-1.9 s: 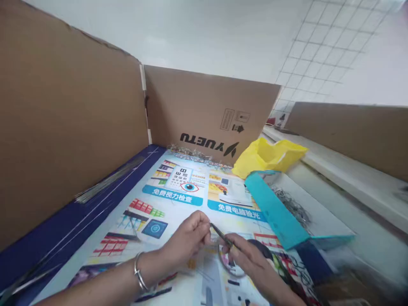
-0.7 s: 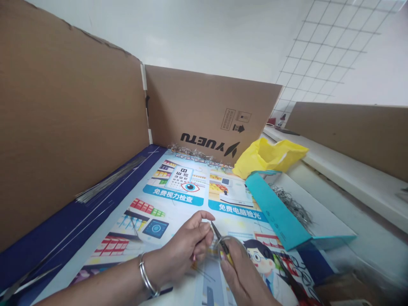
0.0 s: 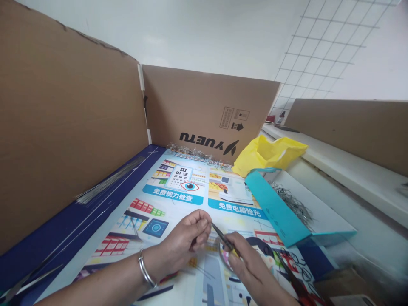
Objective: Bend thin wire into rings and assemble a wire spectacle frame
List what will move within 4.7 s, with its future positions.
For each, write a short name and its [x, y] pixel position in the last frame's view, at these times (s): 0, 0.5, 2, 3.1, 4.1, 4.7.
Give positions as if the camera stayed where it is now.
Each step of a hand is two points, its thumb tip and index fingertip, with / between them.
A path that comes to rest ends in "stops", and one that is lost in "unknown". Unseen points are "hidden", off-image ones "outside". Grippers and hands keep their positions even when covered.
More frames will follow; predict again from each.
left hand: [209, 220]/[208, 226] [212, 223]/[207, 225] [214, 222]/[208, 224] [214, 224]/[208, 225] [214, 223]/[208, 225] [207, 211]/[202, 217]
right hand: [227, 253]/[221, 248] [226, 257]/[219, 244] [224, 255]/[220, 252] [223, 258]/[219, 252] [224, 255]/[220, 250] [227, 264]/[221, 253]

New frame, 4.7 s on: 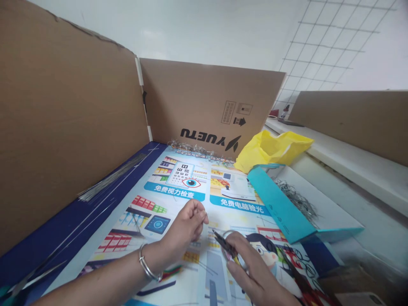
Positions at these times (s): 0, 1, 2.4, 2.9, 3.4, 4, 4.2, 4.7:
yellow-handled needle-nose pliers: [227, 246] [230, 248] [228, 247] [234, 238] [253, 217] [256, 223] stops
left hand: [208, 208]/[203, 214] [212, 213]/[206, 218] [211, 214]/[206, 219] [208, 211]/[206, 215] [205, 210]/[205, 209] [202, 210]/[202, 215] [204, 214]/[204, 221] [208, 220]/[207, 227]
right hand: [229, 261]/[223, 250] [232, 262]/[225, 242] [230, 260]/[223, 249] [233, 246]/[231, 248] [250, 222]/[251, 217] [231, 239]/[226, 247] [217, 256]/[209, 236] [211, 253]/[208, 254]

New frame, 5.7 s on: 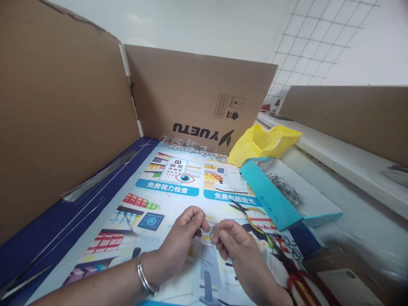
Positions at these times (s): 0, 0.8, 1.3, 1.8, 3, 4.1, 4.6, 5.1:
thin wire spectacle frame piece: [210, 229] [214, 233] [216, 238] [215, 239] [212, 239] [216, 235] [217, 236] [212, 225]
left hand: [203, 212]/[204, 223] [216, 233]/[208, 231] [219, 238]/[212, 238] [216, 239]/[210, 238] [207, 238]/[205, 246] [216, 231]/[216, 239] [217, 236]/[216, 242] [211, 222]/[209, 228]
right hand: [220, 230]/[216, 230] [222, 235]/[222, 246] [219, 237]/[220, 246] [218, 241]/[220, 249] [217, 245]/[220, 256] [223, 236]/[228, 247] [223, 236]/[227, 246] [245, 221]/[241, 204]

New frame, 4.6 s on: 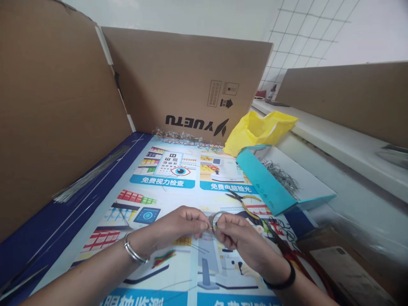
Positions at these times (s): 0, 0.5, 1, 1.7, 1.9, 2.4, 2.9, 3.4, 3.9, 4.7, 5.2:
yellow-handled needle-nose pliers: [244, 201] [244, 200] [244, 197] [246, 192] [234, 205] [221, 213] [221, 212] [218, 221] [216, 224] [217, 226] [219, 227]
thin wire spectacle frame piece: [212, 225] [206, 215] [205, 211] [202, 208] [202, 207] [204, 208] [202, 206] [200, 201] [200, 204] [200, 209] [201, 210]
left hand: [210, 226]/[211, 232] [205, 213]/[203, 219] [204, 207]/[202, 214] [200, 202]/[199, 211] [201, 204]/[199, 211] [200, 208]/[200, 215] [199, 204]/[198, 213] [196, 203]/[197, 208] [197, 210]/[201, 211] [197, 214]/[200, 218] [199, 213]/[200, 219]
right hand: [218, 225]/[222, 235] [241, 209]/[237, 193] [245, 203]/[244, 199] [249, 194]/[242, 193] [234, 215]/[233, 203] [233, 223]/[223, 208] [232, 223]/[222, 208] [216, 227]/[213, 220] [216, 233]/[211, 226] [215, 236]/[213, 234] [215, 235]/[214, 234]

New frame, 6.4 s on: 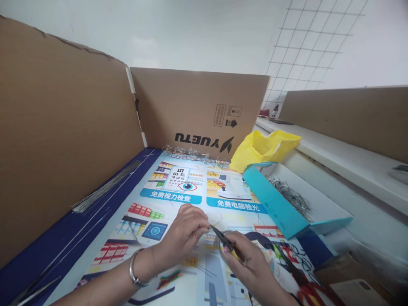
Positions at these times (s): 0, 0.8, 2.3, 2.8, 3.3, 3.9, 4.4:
left hand: [207, 228]/[210, 233] [205, 224]/[208, 224] [207, 226]/[209, 227] [211, 232]/[210, 234] [214, 233]/[208, 230] [213, 235]/[210, 233] [212, 237]/[209, 233]
right hand: [224, 251]/[221, 247] [225, 249]/[222, 240] [227, 246]/[225, 236] [227, 246]/[224, 240] [228, 247]/[223, 241] [228, 248]/[222, 242] [227, 251]/[223, 245]

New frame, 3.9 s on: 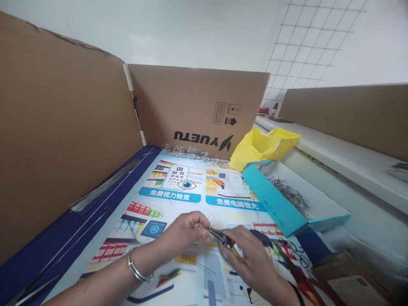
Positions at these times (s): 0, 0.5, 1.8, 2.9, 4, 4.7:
left hand: [212, 233]/[209, 231] [211, 235]/[208, 231] [209, 230]/[207, 234] [201, 234]/[208, 231] [207, 227]/[212, 234] [216, 236]/[212, 246]
right hand: [227, 246]/[221, 240] [226, 249]/[222, 243] [227, 246]/[223, 241] [223, 253]/[219, 251] [229, 244]/[225, 238] [228, 248]/[223, 244]

